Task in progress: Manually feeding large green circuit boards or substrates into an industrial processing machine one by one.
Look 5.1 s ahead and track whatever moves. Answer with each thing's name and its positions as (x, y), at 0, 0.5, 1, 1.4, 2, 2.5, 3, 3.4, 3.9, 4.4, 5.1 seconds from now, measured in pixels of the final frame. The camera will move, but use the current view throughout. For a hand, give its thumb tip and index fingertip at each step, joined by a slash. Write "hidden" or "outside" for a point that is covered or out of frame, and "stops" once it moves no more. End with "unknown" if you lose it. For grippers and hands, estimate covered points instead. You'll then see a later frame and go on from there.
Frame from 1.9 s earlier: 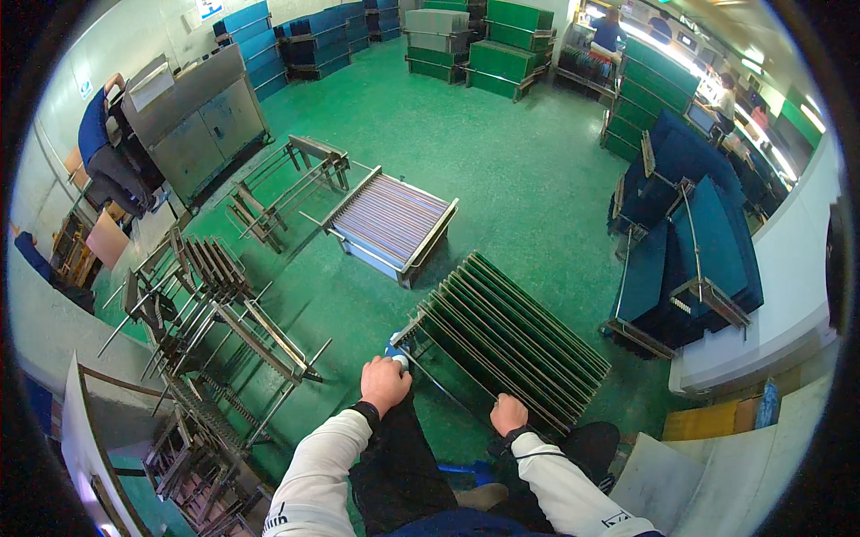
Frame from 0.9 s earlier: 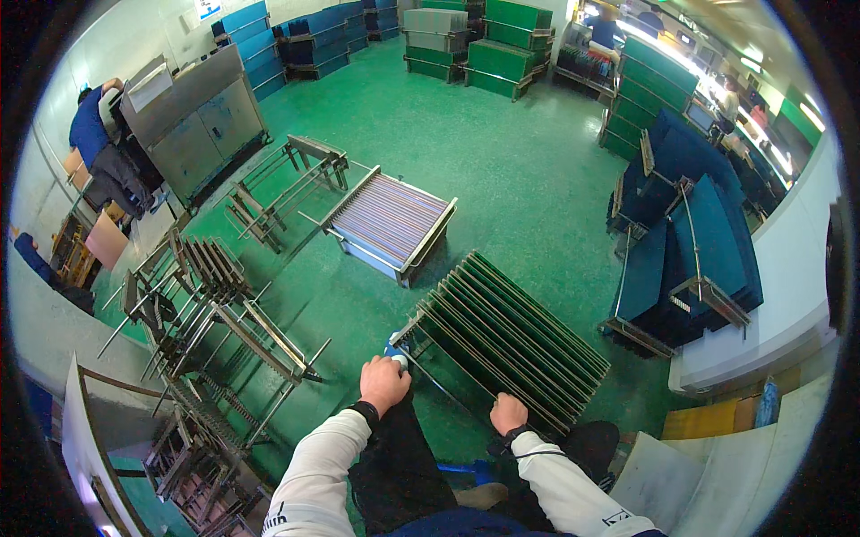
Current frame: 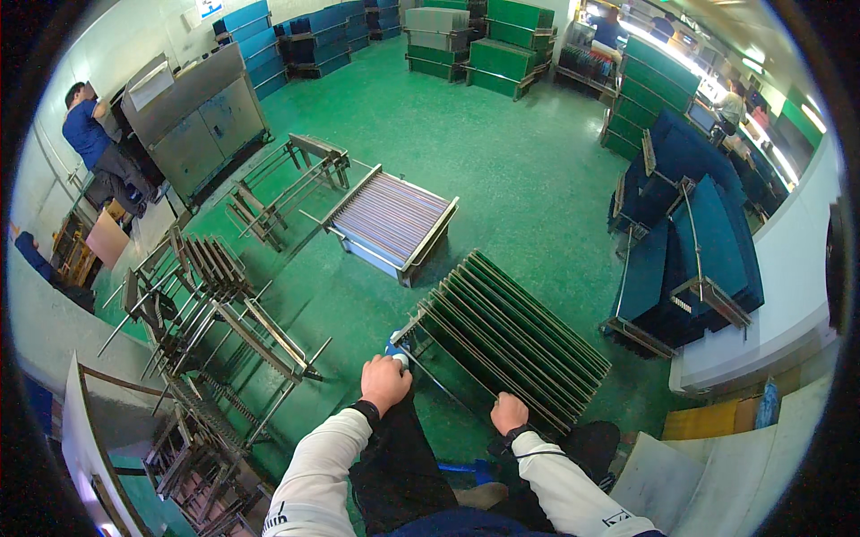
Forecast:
large green circuit board: (480, 377) (478, 379) (493, 357) (778, 340) hidden hidden hidden hidden hidden hidden hidden
left hand: (406, 372)/(397, 373) (404, 373)/(396, 373) (396, 368)/(387, 367) (398, 361)/(391, 363) (409, 365)/(400, 354) (407, 365)/(395, 348) (406, 369)/(394, 349) (410, 371)/(395, 352) (391, 371)/(380, 354) (400, 382)/(391, 374) (403, 380)/(396, 378)
right hand: (497, 402)/(501, 403) (495, 404)/(498, 404) (543, 391)/(548, 388) (769, 442)/(770, 425) unknown

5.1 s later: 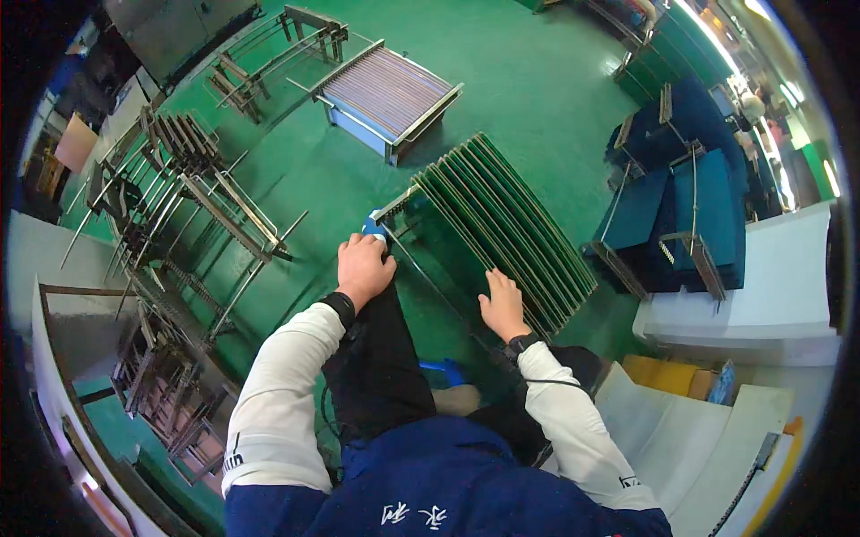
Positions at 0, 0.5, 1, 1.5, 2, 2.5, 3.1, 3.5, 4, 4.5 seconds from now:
large green circuit board: (466, 264) (466, 264) (466, 264) (468, 265) (495, 239) (747, 332) (728, 523) (712, 532) (712, 534) outside
left hand: (390, 259)/(381, 256) (390, 259)/(382, 256) (391, 258)/(382, 254) (392, 256)/(385, 252) (391, 251)/(382, 249) (392, 245)/(384, 241) (407, 244)/(395, 227) (404, 243)/(392, 227) stops
right hand: (482, 299)/(491, 272) (474, 307)/(482, 278) (474, 285)/(480, 282) (483, 281)/(487, 283) (539, 271)/(549, 274) (733, 412)/(735, 398) (712, 525)/(712, 522) (705, 525)/(706, 520) stops

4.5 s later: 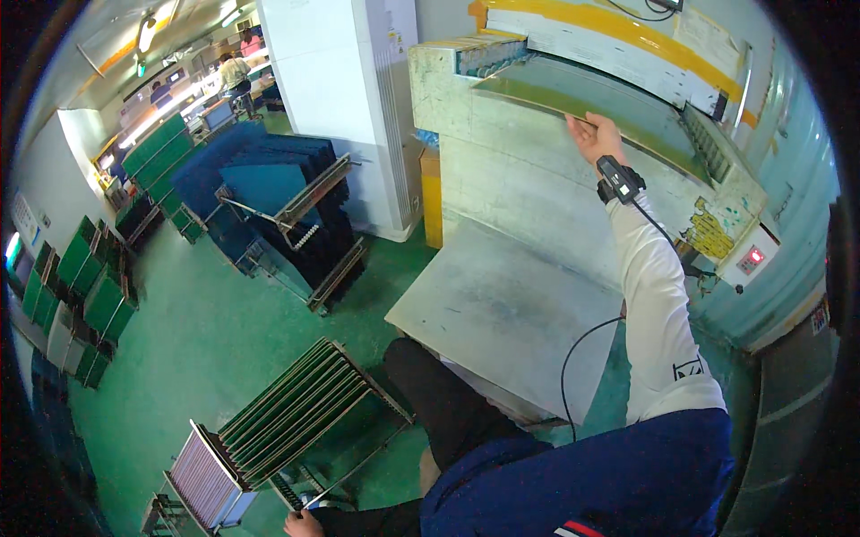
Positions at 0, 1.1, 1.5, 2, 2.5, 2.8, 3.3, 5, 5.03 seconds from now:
left hand: (303, 509)/(295, 513) (304, 510)/(295, 513) (304, 511)/(295, 516) (304, 518)/(303, 523) (307, 517)/(306, 522) stops
right hand: (588, 113)/(581, 112) (587, 109)/(581, 108) (589, 106)/(581, 108) (510, 141)/(503, 151) (381, 280)/(382, 286) (340, 395)/(340, 394) (345, 436)/(329, 428) (342, 433)/(344, 429) (343, 433)/(344, 429)

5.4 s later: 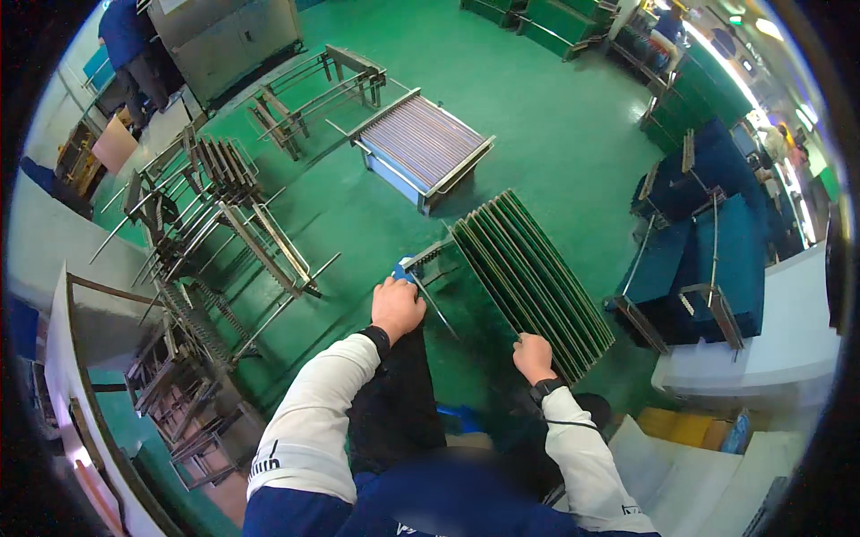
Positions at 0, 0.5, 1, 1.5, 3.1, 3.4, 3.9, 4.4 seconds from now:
large green circuit board: (490, 315) (548, 289) (636, 312) (610, 344) (612, 334) stops
right hand: (517, 345)/(521, 346) (606, 357)/(611, 348) (668, 360)/(668, 344) (664, 347)/(662, 333) (666, 334)/(663, 321) stops

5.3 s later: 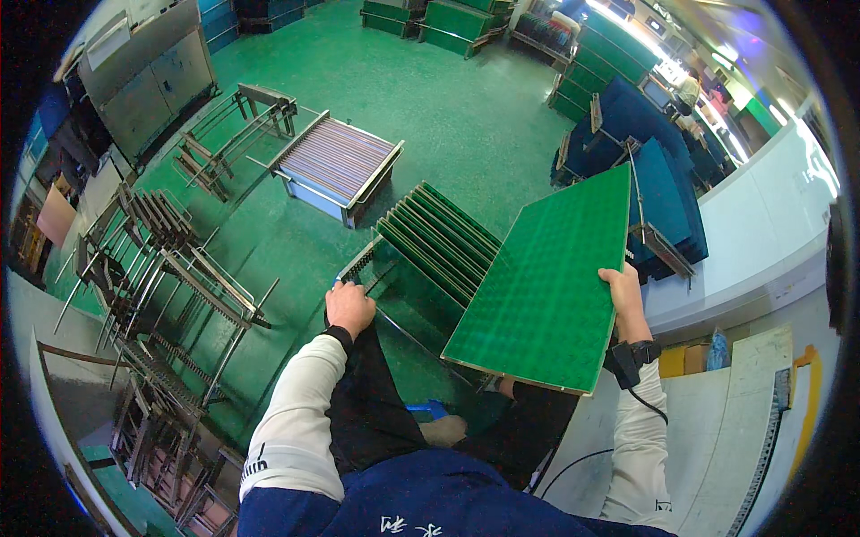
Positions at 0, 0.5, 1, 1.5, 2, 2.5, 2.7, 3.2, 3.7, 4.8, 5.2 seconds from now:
large green circuit board: (547, 283) (547, 283) (547, 283) (546, 284) (546, 284) (546, 284) (547, 284) (547, 285) (548, 286) (694, 306) (795, 432)

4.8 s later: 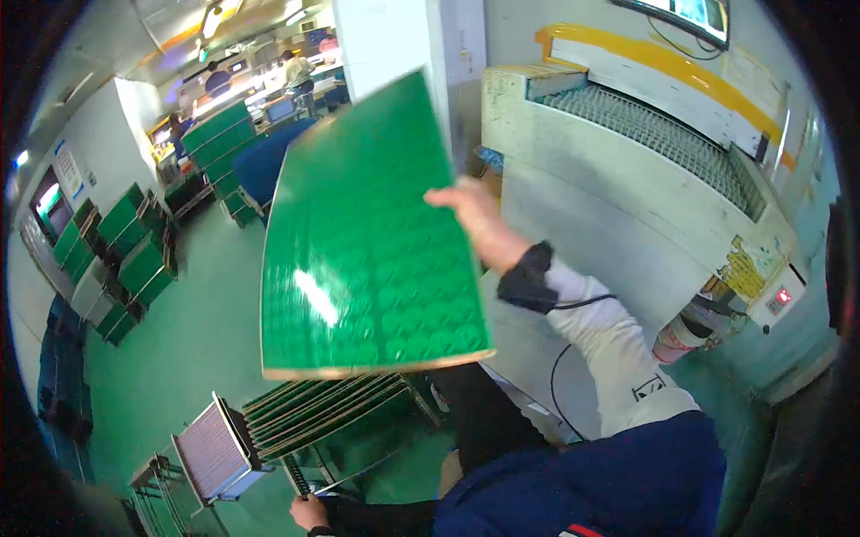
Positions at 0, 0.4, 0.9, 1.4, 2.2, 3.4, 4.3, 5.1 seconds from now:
large green circuit board: (370, 242) (607, 72) (644, 121) (645, 124) (656, 127) hidden hidden hidden
right hand: (436, 194)/(431, 191) (630, 100)/(630, 91) (638, 130)/(639, 124) (634, 117)/(640, 121) (649, 133)/(659, 138) (376, 344)/(371, 334) (359, 430)/(359, 423) (344, 421)/(347, 415)

